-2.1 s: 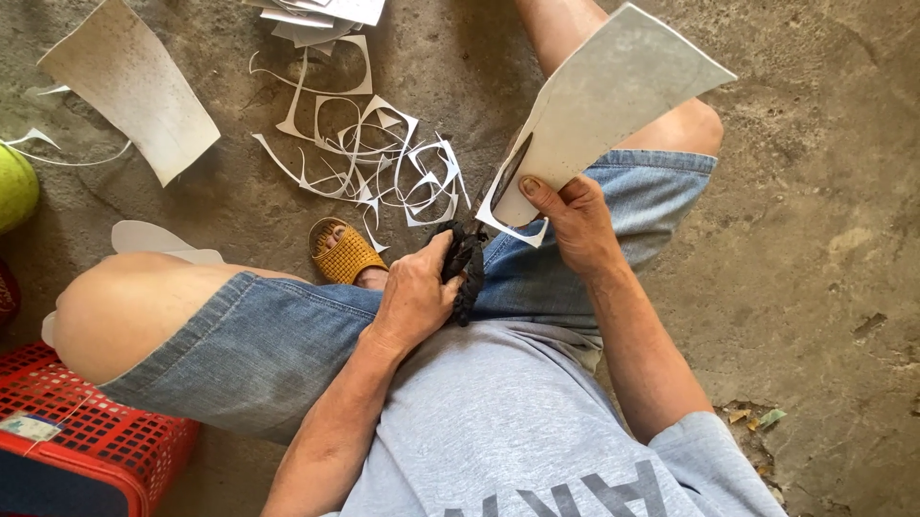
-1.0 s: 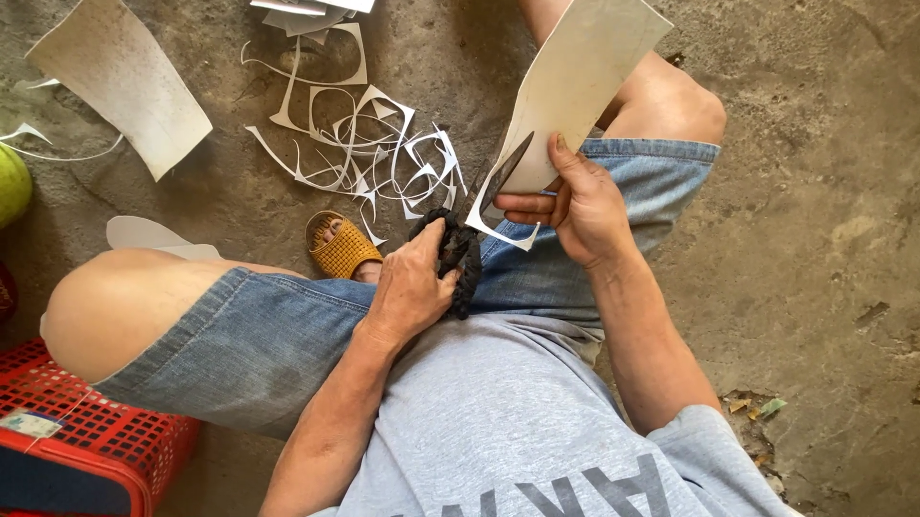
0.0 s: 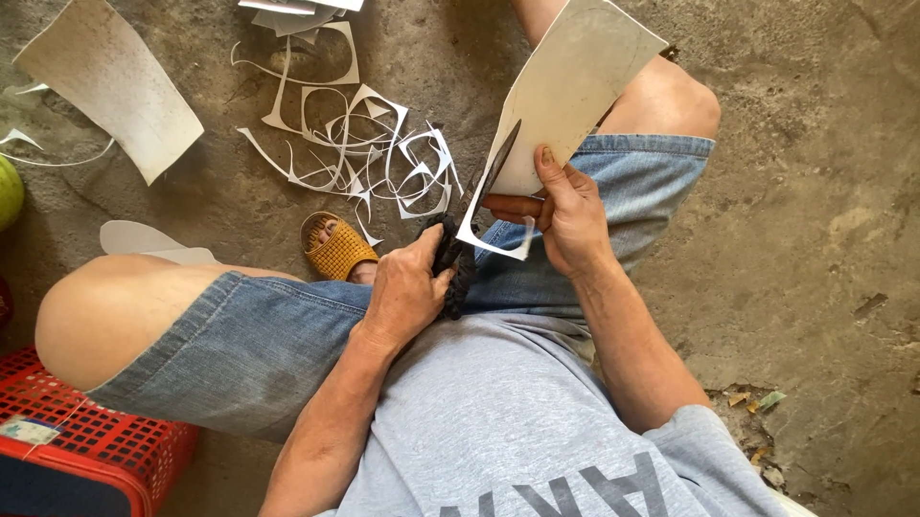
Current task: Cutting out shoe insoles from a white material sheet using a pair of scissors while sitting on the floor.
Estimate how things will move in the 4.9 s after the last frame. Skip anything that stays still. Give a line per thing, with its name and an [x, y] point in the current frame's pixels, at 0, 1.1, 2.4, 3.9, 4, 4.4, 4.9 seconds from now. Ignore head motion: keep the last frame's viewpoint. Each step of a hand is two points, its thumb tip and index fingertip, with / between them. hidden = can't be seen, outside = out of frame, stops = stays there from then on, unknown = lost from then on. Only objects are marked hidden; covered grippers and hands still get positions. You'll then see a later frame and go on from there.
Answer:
white insole sheet: [571, 89] [559, 126] [565, 136] [555, 140] [555, 142] [543, 145] [535, 150]
right hand: [538, 145]/[515, 158] [574, 144]/[550, 142] [596, 134]/[526, 144] [568, 141]/[512, 151] [568, 142]/[513, 149] [549, 150]/[500, 156] [534, 152]/[489, 170]

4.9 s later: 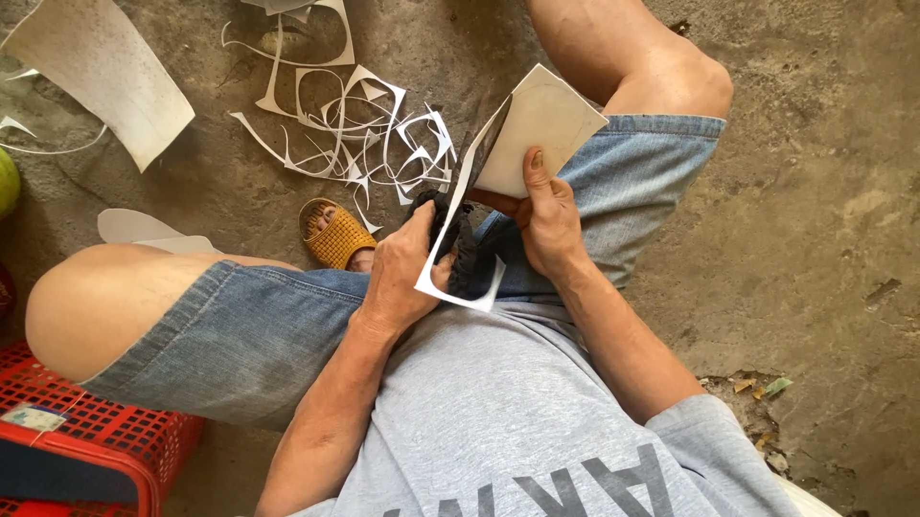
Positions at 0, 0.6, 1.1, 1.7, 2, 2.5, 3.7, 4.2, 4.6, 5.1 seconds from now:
scissors with black wrapped handles: [461, 205] [458, 204] [453, 205] [451, 200] [447, 197] [447, 195] [446, 198] [438, 196] [431, 191] [430, 197]
white insole sheet: [535, 134] [528, 136] [517, 144] [517, 149] [510, 157] [509, 161] [504, 167] [500, 155] [484, 164] [492, 155]
left hand: [453, 254]/[442, 210] [450, 254]/[441, 215] [444, 253]/[434, 209] [444, 255]/[429, 206] [443, 246]/[427, 199] [442, 235]/[434, 195] [442, 250]/[427, 197] [433, 246]/[420, 199] [428, 235]/[405, 190] [424, 244]/[402, 198]
right hand: [534, 136]/[487, 155] [528, 133]/[487, 169] [519, 133]/[483, 171] [519, 142]/[482, 177] [511, 153]/[475, 183] [548, 131]/[523, 137] [533, 131]/[517, 151] [526, 115]/[512, 136] [501, 126]/[491, 144] [503, 123]/[496, 138]

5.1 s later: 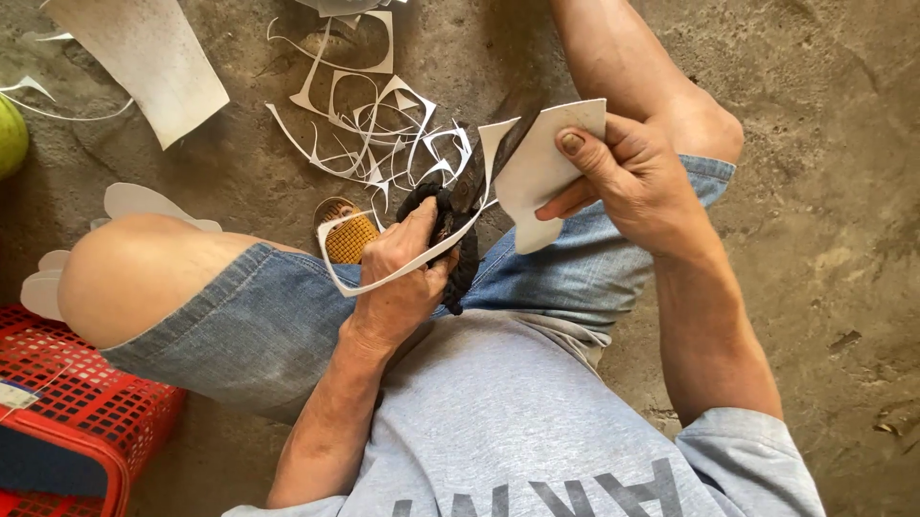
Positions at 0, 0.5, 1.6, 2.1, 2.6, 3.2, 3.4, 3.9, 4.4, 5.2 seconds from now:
scissors with black wrapped handles: [464, 201] [478, 215] [491, 226] [495, 226] [506, 223] [493, 214] [486, 211] [486, 206] [485, 211] [490, 217]
white insole sheet: [543, 165] [574, 172] [589, 192] [586, 197] [606, 174] [620, 172] [634, 164] [631, 173] [647, 172] [664, 163]
left hand: [451, 247]/[438, 199] [462, 266]/[453, 209] [482, 265]/[469, 243] [481, 269]/[478, 230] [492, 267]/[487, 262] [485, 262]/[485, 225] [477, 257]/[471, 206] [489, 252]/[479, 204] [477, 254]/[472, 212] [481, 257]/[480, 213]
right hand: [560, 136]/[547, 151] [580, 145]/[571, 157] [587, 182]/[632, 203] [584, 186]/[632, 202] [579, 188]/[599, 113] [560, 178]/[544, 173] [547, 163]/[538, 163] [536, 176]/[530, 174] [547, 174]/[548, 166] [555, 170]/[562, 161]

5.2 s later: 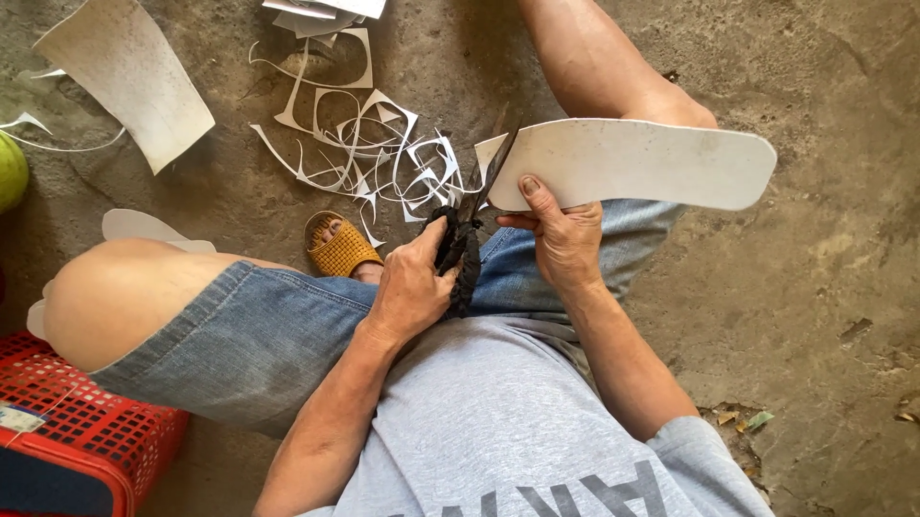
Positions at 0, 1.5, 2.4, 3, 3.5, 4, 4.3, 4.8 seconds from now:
white insole sheet: [630, 162] [636, 128] [611, 133] [587, 143] [567, 154] [566, 151] [571, 146] [551, 159]
left hand: [461, 265]/[457, 221] [460, 274]/[460, 235] [461, 278]/[459, 240] [460, 277]/[459, 240] [457, 276]/[456, 240] [454, 274]/[453, 231] [453, 272]/[450, 227] [454, 274]/[447, 221]
right hand: [524, 175]/[530, 166] [546, 179]/[547, 171] [554, 155]/[550, 161] [540, 173]/[538, 176] [523, 186]/[521, 185] [593, 148]/[588, 156] [605, 131]/[555, 148] [567, 144]/[533, 171]

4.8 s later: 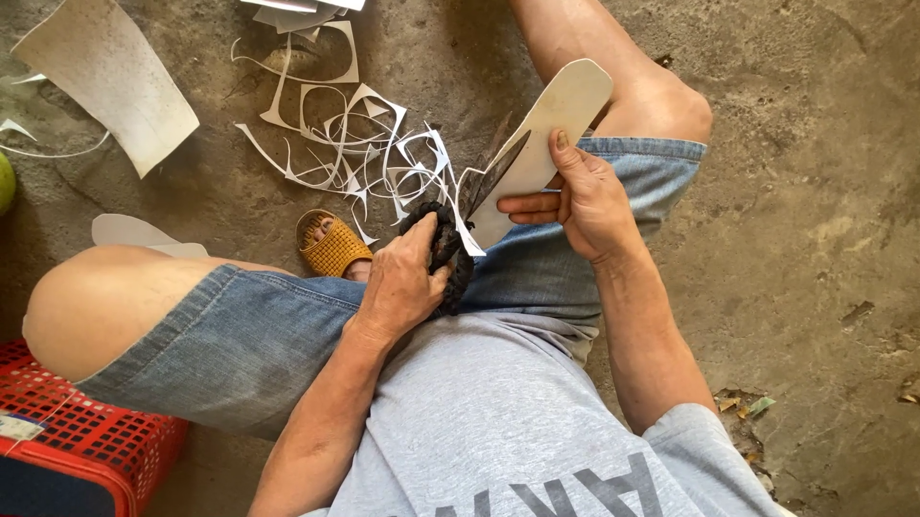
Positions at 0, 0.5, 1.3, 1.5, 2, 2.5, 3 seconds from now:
scissors with black wrapped handles: [459, 223] [459, 225] [456, 228] [457, 225] [454, 219] [267, 183] outside
white insole sheet: [538, 148] [541, 147] [529, 152] [526, 154] [516, 159] [507, 161] [239, 102]
left hand: [446, 268]/[437, 215] [443, 268]/[443, 225] [444, 267]/[442, 228] [444, 266]/[440, 227] [445, 261]/[443, 231] [329, 226]/[303, 194] [100, 185]/[68, 176]
right hand: [553, 131]/[520, 160] [558, 131]/[529, 159] [534, 143]/[511, 171] [530, 147]/[506, 172] [520, 155]/[498, 181] [533, 145]/[518, 158] [297, 170]/[298, 179]

